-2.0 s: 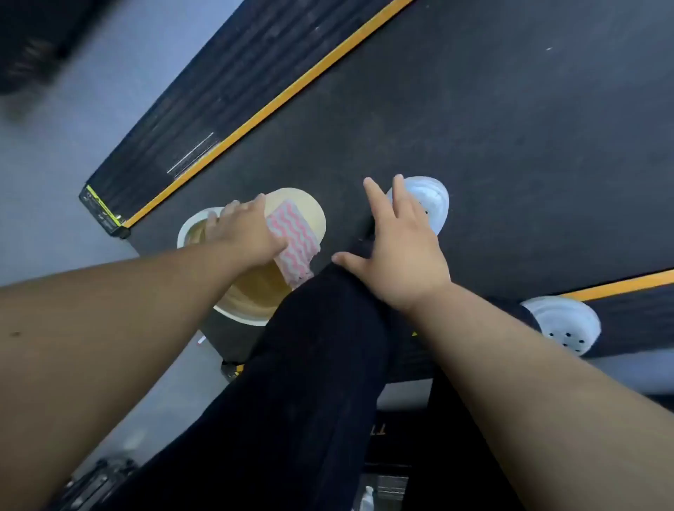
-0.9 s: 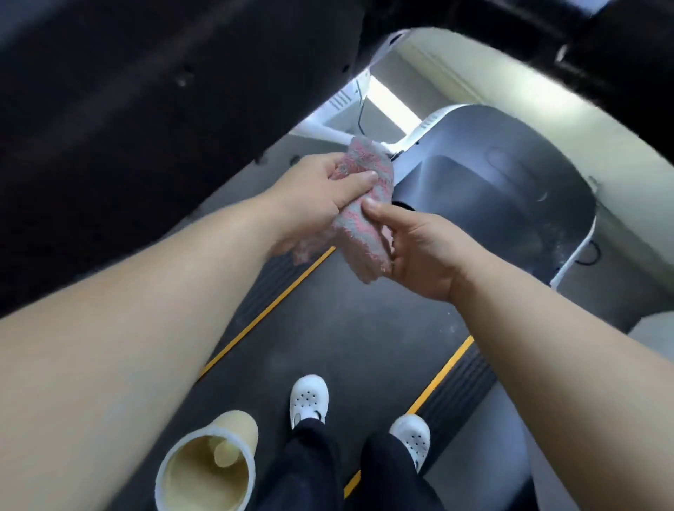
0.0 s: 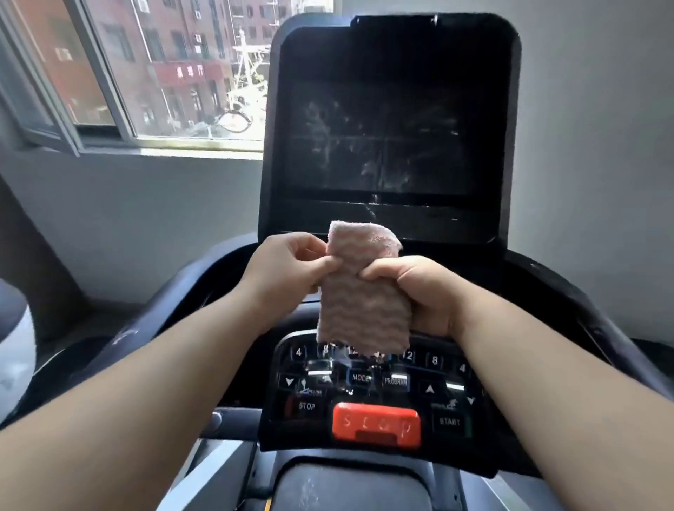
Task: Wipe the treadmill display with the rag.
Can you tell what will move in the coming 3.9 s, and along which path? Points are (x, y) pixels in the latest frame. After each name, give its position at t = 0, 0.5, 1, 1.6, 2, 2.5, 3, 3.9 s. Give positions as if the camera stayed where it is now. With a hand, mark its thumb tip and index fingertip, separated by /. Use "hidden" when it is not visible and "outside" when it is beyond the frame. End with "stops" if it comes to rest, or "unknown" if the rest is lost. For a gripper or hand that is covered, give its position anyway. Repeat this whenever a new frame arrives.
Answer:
pink and gray striped rag: (363, 289) (379, 158) (340, 81) (322, 67) (344, 55) (318, 66) (302, 99) (295, 119)
left hand: (340, 261)/(336, 261) (279, 140)/(289, 129) (282, 83)/(271, 62) (274, 86)/(273, 65) (273, 89)/(273, 67) (273, 89)/(273, 67) (272, 91)/(273, 72) (266, 108)/(269, 98)
right hand: (356, 276)/(343, 283) (379, 139)/(378, 141) (318, 88)/(332, 69) (318, 79)/(312, 59) (345, 68)/(337, 47) (312, 83)/(311, 56) (296, 118)/(287, 89) (289, 141)/(280, 110)

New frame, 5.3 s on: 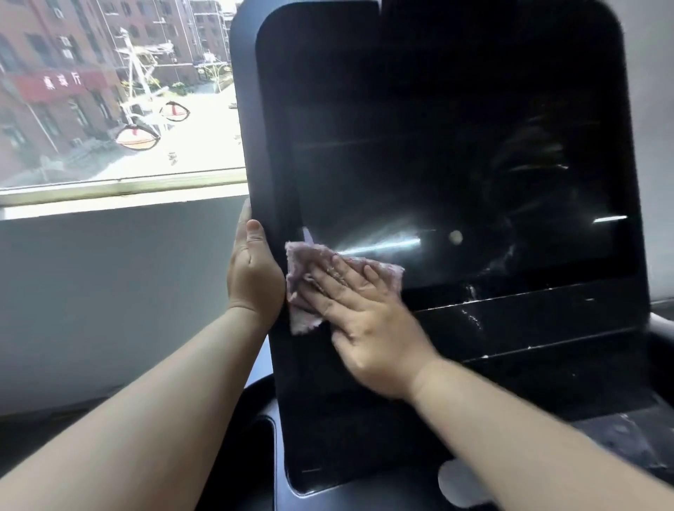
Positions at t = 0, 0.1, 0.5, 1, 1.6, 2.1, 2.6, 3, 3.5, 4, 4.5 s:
pink and gray striped rag: (332, 282) (392, 242) (334, 302) (341, 349) (408, 311) (430, 263) (419, 349) (428, 294) (458, 301) (465, 319) (472, 340)
left hand: (250, 223)/(253, 199) (252, 224)/(256, 197) (251, 229)/(255, 210) (258, 274)/(260, 253) (257, 274)/(262, 251) (260, 278)/(265, 254) (409, 359)/(410, 315) (458, 293)/(423, 243) (477, 306)/(494, 264) (484, 330)/(498, 283) (488, 359)/(493, 310)
right hand: (335, 323)/(302, 282) (400, 276)/(374, 236) (348, 336)/(312, 299) (352, 390)/(316, 355) (419, 334)/(384, 299) (423, 286)/(401, 246) (475, 327)/(435, 335) (531, 235)/(515, 202) stops

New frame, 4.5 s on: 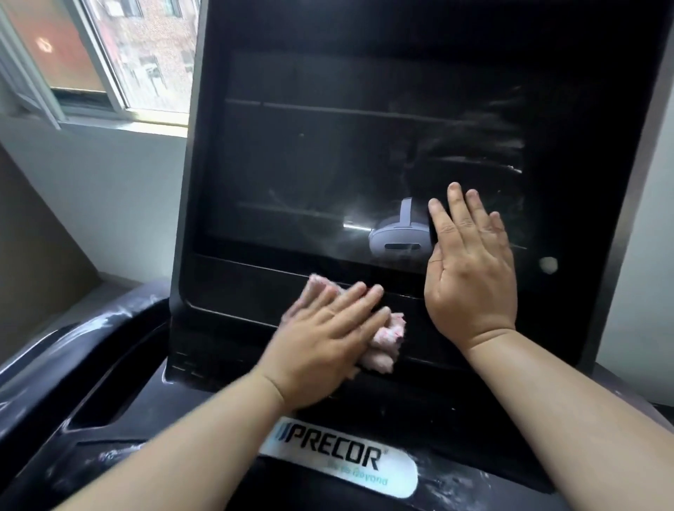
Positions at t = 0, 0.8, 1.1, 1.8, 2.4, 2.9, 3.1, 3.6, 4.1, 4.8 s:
pink and gray striped rag: (343, 323) (341, 268) (310, 186) (349, 278) (330, 271) (344, 175) (388, 114) (470, 111) (382, 136) (302, 214)
left hand: (354, 348)/(379, 305) (359, 265)/(370, 234) (329, 169)/(338, 150) (379, 283)/(393, 278) (363, 286)/(380, 283) (290, 140)/(325, 111) (262, 132)/(293, 103) (258, 145)/(285, 120) (259, 149)/(284, 120) (249, 144)/(282, 117)
right hand: (443, 242)/(443, 196) (444, 242)/(444, 196) (444, 242)/(443, 197) (442, 245)/(441, 198) (442, 243)/(440, 200) (290, 229)/(302, 168) (344, 148)/(358, 99) (419, 123)/(449, 67) (342, 153)/(362, 99) (268, 239)/(274, 194)

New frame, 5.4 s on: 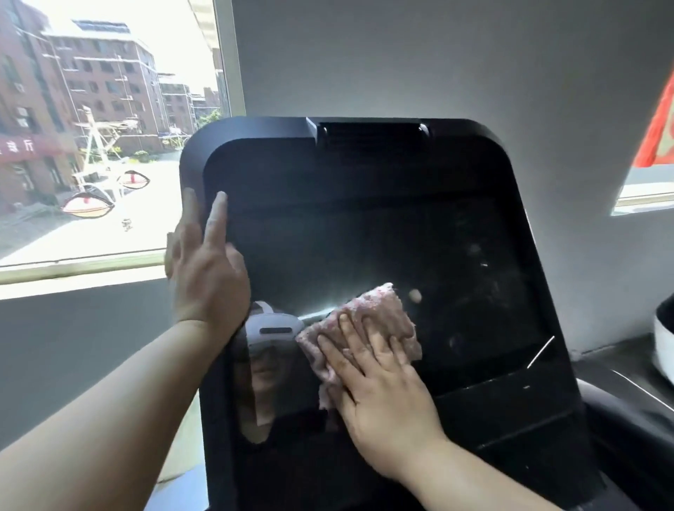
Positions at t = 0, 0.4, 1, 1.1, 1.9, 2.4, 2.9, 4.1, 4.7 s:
pink and gray striped rag: (358, 337) (326, 224) (398, 187) (372, 190) (452, 172) (502, 255) (516, 249) (499, 290) (421, 274)
left hand: (228, 245)/(216, 194) (217, 185)/(195, 147) (242, 221)/(255, 177) (254, 216)/(257, 190) (333, 260)/(331, 224) (401, 270)/(385, 219) (532, 298)/(517, 236) (514, 307)/(507, 301) (435, 284)/(431, 250)
right hand: (329, 376)/(318, 330) (287, 256)/(283, 215) (368, 197)/(377, 164) (338, 206)/(333, 170) (447, 193)/(426, 164) (482, 280)/(473, 243) (507, 257)/(482, 232) (543, 252)/(532, 235) (542, 254)/(530, 236)

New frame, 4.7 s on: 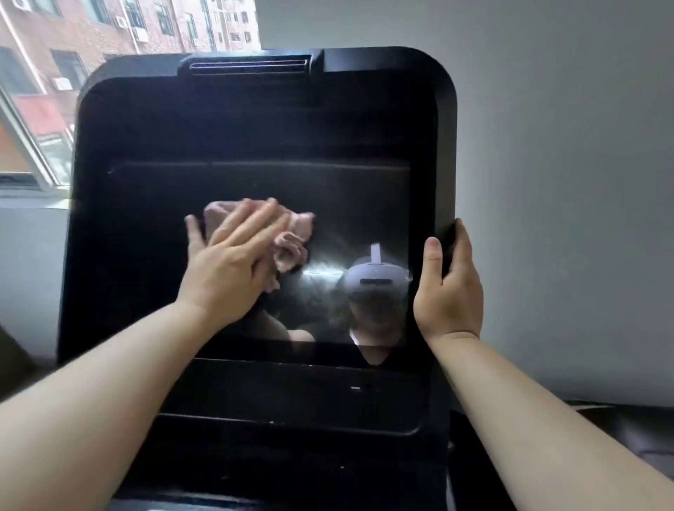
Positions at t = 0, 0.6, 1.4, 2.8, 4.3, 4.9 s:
pink and gray striped rag: (260, 236) (270, 246) (205, 258) (339, 369) (315, 393) (352, 373)
left hand: (277, 251)/(288, 213) (294, 257)/(270, 220) (238, 266)/(212, 228) (348, 401)/(370, 373) (138, 385)/(171, 345) (136, 378)/(176, 347)
right hand: (436, 241)/(457, 217) (437, 242)/(458, 219) (435, 243)/(460, 220) (442, 339)/(439, 315) (329, 420)/(335, 391) (356, 379)/(373, 348)

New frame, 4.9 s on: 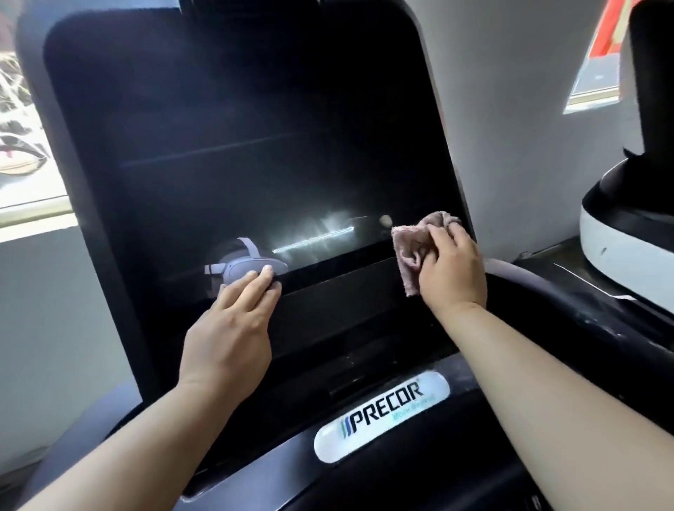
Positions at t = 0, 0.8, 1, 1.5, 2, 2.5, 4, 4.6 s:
pink and gray striped rag: (423, 249) (268, 330) (368, 227) (301, 219) (155, 245) (197, 364) (483, 331) (449, 321)
left hand: (245, 335)/(268, 293) (183, 298)/(205, 260) (181, 293)/(183, 248) (132, 297)/(102, 248) (105, 300)/(117, 248) (146, 423)/(153, 379) (406, 351)/(416, 320) (390, 372)/(399, 335)
right hand: (433, 248)/(431, 225) (269, 342)/(252, 316) (356, 233)/(368, 203) (287, 234)/(292, 200) (139, 268)/(126, 229) (198, 395)/(178, 361) (478, 326)/(484, 324) (463, 317)/(453, 313)

